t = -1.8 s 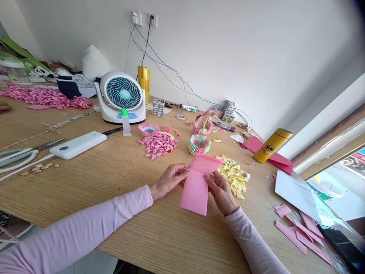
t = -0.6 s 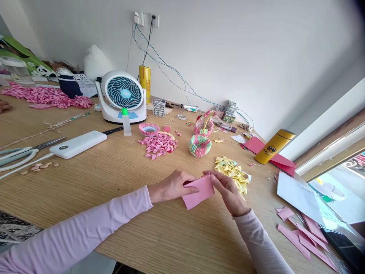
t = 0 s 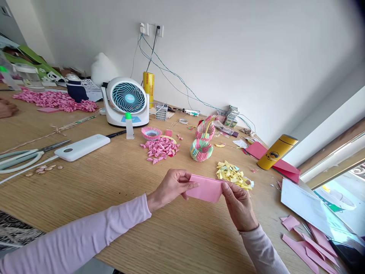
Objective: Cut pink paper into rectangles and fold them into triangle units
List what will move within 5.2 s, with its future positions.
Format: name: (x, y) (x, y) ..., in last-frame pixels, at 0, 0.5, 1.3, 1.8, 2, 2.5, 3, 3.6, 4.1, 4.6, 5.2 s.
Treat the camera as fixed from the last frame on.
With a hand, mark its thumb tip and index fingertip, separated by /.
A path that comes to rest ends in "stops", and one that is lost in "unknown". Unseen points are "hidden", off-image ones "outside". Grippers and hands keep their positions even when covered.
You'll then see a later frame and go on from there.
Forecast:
folded pink paper: (204, 189) (204, 190) (203, 191) (204, 190) (204, 191) (202, 193) (203, 190) (202, 187) (201, 196) (195, 210) (196, 213)
left hand: (200, 186)/(194, 186) (200, 182)/(196, 186) (198, 181)/(198, 181) (197, 181)/(193, 184) (197, 182)/(193, 186) (196, 182)/(192, 187) (193, 179)/(189, 185) (191, 176)/(187, 183) (199, 187)/(191, 193) (208, 189)/(203, 192) (203, 187)/(201, 192)
right hand: (223, 184)/(216, 181) (223, 187)/(217, 184) (221, 187)/(214, 185) (221, 188)/(221, 186) (223, 189)/(221, 189) (222, 187)/(217, 187) (218, 185)/(217, 197) (211, 187)/(211, 196) (211, 191)/(213, 201) (207, 195)/(207, 205) (206, 193)/(208, 208)

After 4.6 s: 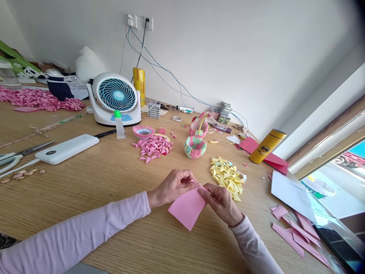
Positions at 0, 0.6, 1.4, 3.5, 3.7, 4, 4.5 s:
folded pink paper: (188, 207) (189, 210) (188, 203) (196, 218) (190, 205) stops
white-handled scissors: (18, 154) (18, 154) (18, 154) hidden hidden (173, 157) (240, 175)
left hand: (201, 186)/(197, 189) (196, 184)/(194, 188) (193, 182)/(189, 189) unknown
right hand: (201, 191)/(201, 202) (200, 190)/(202, 204) (202, 189)/(202, 202) (199, 190)/(202, 202) (196, 175)/(193, 178) (201, 176)/(193, 179) (226, 177)/(223, 168)

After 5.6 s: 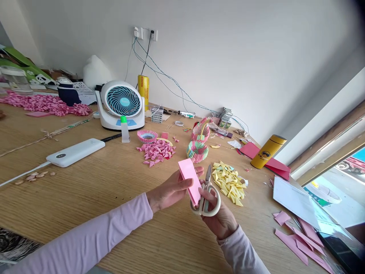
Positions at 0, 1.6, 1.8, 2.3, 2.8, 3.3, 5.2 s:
folded pink paper: (190, 181) (188, 175) (190, 178) (191, 179) (191, 182) (195, 190) (196, 196)
white-handled scissors: (206, 189) hidden hidden hidden hidden (206, 214) hidden
left hand: (195, 181)/(202, 169) (187, 184)/(187, 156) (187, 188)/(189, 161) (189, 190)/(189, 161) (190, 192)/(188, 159) (195, 202)/(191, 166) (191, 207)/(193, 172)

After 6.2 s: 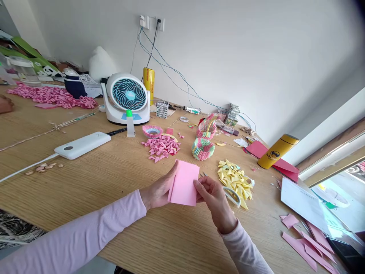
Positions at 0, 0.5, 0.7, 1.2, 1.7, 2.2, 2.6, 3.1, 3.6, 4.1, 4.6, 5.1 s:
folded pink paper: (185, 183) (194, 184) (192, 186) (193, 188) (200, 183) (203, 185) (203, 191) (200, 186) (204, 184) (204, 185) (202, 188) (203, 190)
left hand: (185, 163)/(199, 176) (156, 163)/(151, 152) (187, 168)/(186, 173) (193, 168)/(185, 176) (197, 177)/(186, 186) (197, 182)/(192, 192) (196, 182)/(199, 186) (192, 179)/(193, 181) (200, 184)/(198, 189) (200, 185)/(195, 194) (199, 183)/(191, 192) (201, 189)/(193, 196)
right hand: (194, 181)/(195, 187) (206, 182)/(206, 188) (205, 184)/(205, 190) (207, 192)/(211, 173) (203, 186)/(197, 183) (207, 187)/(202, 181) (210, 191)/(211, 189) (211, 191)/(205, 185) (206, 187)/(202, 186) (205, 186)/(200, 188) (204, 187)/(202, 194) (209, 183)/(209, 191)

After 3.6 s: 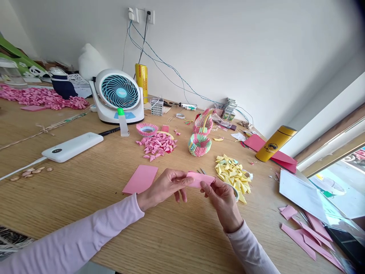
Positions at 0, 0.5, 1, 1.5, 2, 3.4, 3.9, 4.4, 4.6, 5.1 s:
folded pink paper: (200, 180) (200, 182) (198, 185) (199, 186) (200, 179) (195, 173) (185, 183) (191, 181) (191, 184) (197, 187)
left hand: (195, 181)/(194, 186) (195, 182)/(191, 191) (194, 180)/(187, 190) (196, 186)/(189, 193) (196, 179)/(193, 190) (194, 175)/(190, 186) (198, 182)/(193, 189) (194, 178)/(186, 186) (195, 182)/(180, 190) (199, 191)/(187, 203)
right hand: (202, 183)/(199, 183) (201, 182)/(196, 185) (200, 183)/(198, 191) (204, 179)/(205, 187) (205, 181)/(201, 186) (196, 185)/(195, 201) (191, 193)/(193, 209) (195, 191)/(193, 206) (200, 185)/(194, 191) (206, 179)/(202, 189)

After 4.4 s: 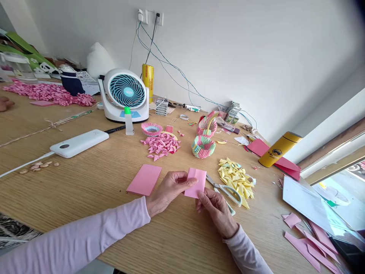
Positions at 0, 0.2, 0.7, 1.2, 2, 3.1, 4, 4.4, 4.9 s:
folded pink paper: (196, 183) (196, 186) (201, 190) (196, 180) (190, 189) (189, 172) (189, 173) (189, 173) (193, 174)
white-handled scissors: (217, 187) (217, 187) (217, 187) (217, 187) (217, 187) (225, 182) (211, 212) (211, 211) (214, 209)
left hand: (199, 180)/(191, 188) (200, 185)/(184, 192) (203, 194)/(191, 205) (198, 184)/(188, 197) (198, 173)/(192, 186) (190, 170)/(191, 177) (186, 170)/(191, 176) (188, 171)/(194, 177) (195, 176)/(195, 185)
right hand: (199, 194)/(197, 209) (204, 188)/(198, 194) (211, 182)/(206, 192) (204, 183)/(200, 193) (198, 190)/(198, 201) (230, 194)/(227, 181) (223, 213)/(199, 215) (223, 211)/(197, 212) (229, 210)/(197, 207)

